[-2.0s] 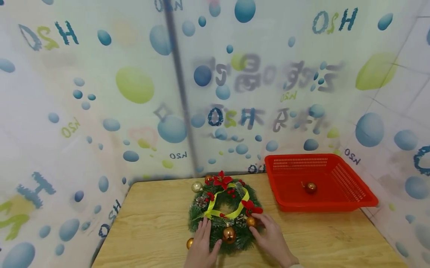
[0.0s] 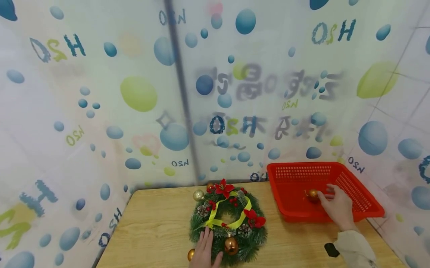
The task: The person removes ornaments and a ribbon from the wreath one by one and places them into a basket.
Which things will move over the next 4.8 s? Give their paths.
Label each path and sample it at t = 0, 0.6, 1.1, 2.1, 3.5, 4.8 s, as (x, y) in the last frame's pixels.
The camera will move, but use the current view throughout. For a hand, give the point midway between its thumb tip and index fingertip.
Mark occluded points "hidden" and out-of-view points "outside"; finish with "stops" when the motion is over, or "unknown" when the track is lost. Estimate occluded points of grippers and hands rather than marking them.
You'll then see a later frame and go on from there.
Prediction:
small gold ball ornament: (312, 194) (293, 182) stops
left hand: (215, 241) (215, 242) (215, 242) (216, 242) (214, 240) (202, 226)
right hand: (318, 190) (321, 200) (312, 204) (278, 210) (245, 231) (245, 241)

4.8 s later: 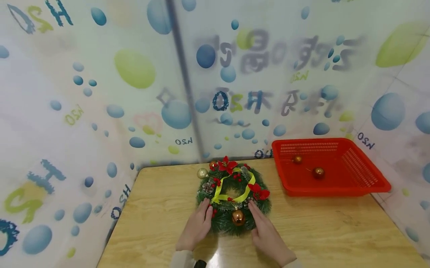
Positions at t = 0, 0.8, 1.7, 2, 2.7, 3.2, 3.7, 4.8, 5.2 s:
shiny copper ball ornament: (239, 217) (252, 215) (261, 210) (262, 209) (266, 207) (266, 207) (264, 205) (254, 199) (254, 191)
left hand: (207, 203) (217, 217) (231, 229) (236, 233) (222, 223) (217, 216) (219, 216) stops
right hand: (249, 217) (252, 200) (255, 193) (256, 191) (267, 203) (265, 207) (262, 206) (250, 199) (249, 191)

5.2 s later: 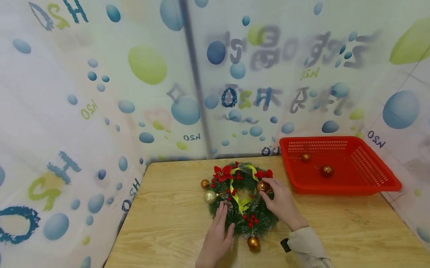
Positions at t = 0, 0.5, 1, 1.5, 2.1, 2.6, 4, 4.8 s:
shiny copper ball ornament: (262, 187) (255, 186) (256, 192) (254, 193) (253, 192) (263, 184) (307, 165) (321, 156)
right hand: (256, 187) (249, 185) (252, 191) (250, 193) (251, 191) (261, 183) (305, 165) (319, 155)

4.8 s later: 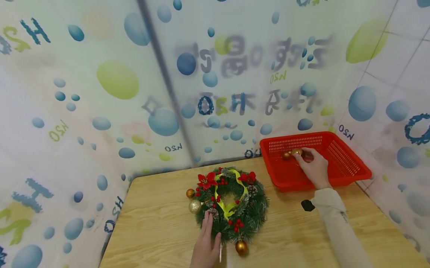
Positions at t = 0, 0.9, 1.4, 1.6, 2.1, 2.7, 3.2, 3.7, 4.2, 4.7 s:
shiny copper ball ornament: (296, 153) (310, 147) hidden hidden hidden (306, 152) stops
right hand: (295, 152) (309, 145) (312, 146) (310, 148) (302, 151) (287, 158) (275, 167) (265, 179) (260, 191) (253, 205)

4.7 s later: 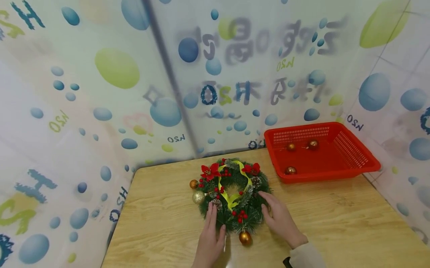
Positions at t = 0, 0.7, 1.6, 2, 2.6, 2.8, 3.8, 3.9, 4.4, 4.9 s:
orange-gold ball ornament: (245, 237) (245, 237) (254, 237) (262, 233) (271, 227) stops
left hand: (216, 216) (216, 216) (221, 223) (227, 226) (235, 229) (236, 231) (216, 211) (213, 209) stops
right hand: (257, 198) (252, 202) (254, 202) (254, 196) (256, 189) (256, 188) (266, 209) (266, 210) (263, 217) (259, 218)

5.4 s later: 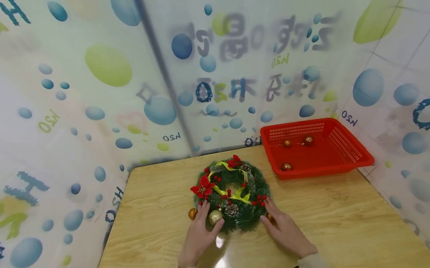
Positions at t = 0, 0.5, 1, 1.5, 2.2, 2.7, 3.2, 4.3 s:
orange-gold ball ornament: (271, 217) (273, 212) (273, 209) (273, 205) (273, 205) (274, 201) (271, 194) (281, 162)
left hand: (212, 211) (215, 218) (215, 220) (208, 215) unknown
right hand: (260, 209) (260, 204) (260, 201) (268, 202) (268, 205) (269, 202) (266, 195) (278, 162)

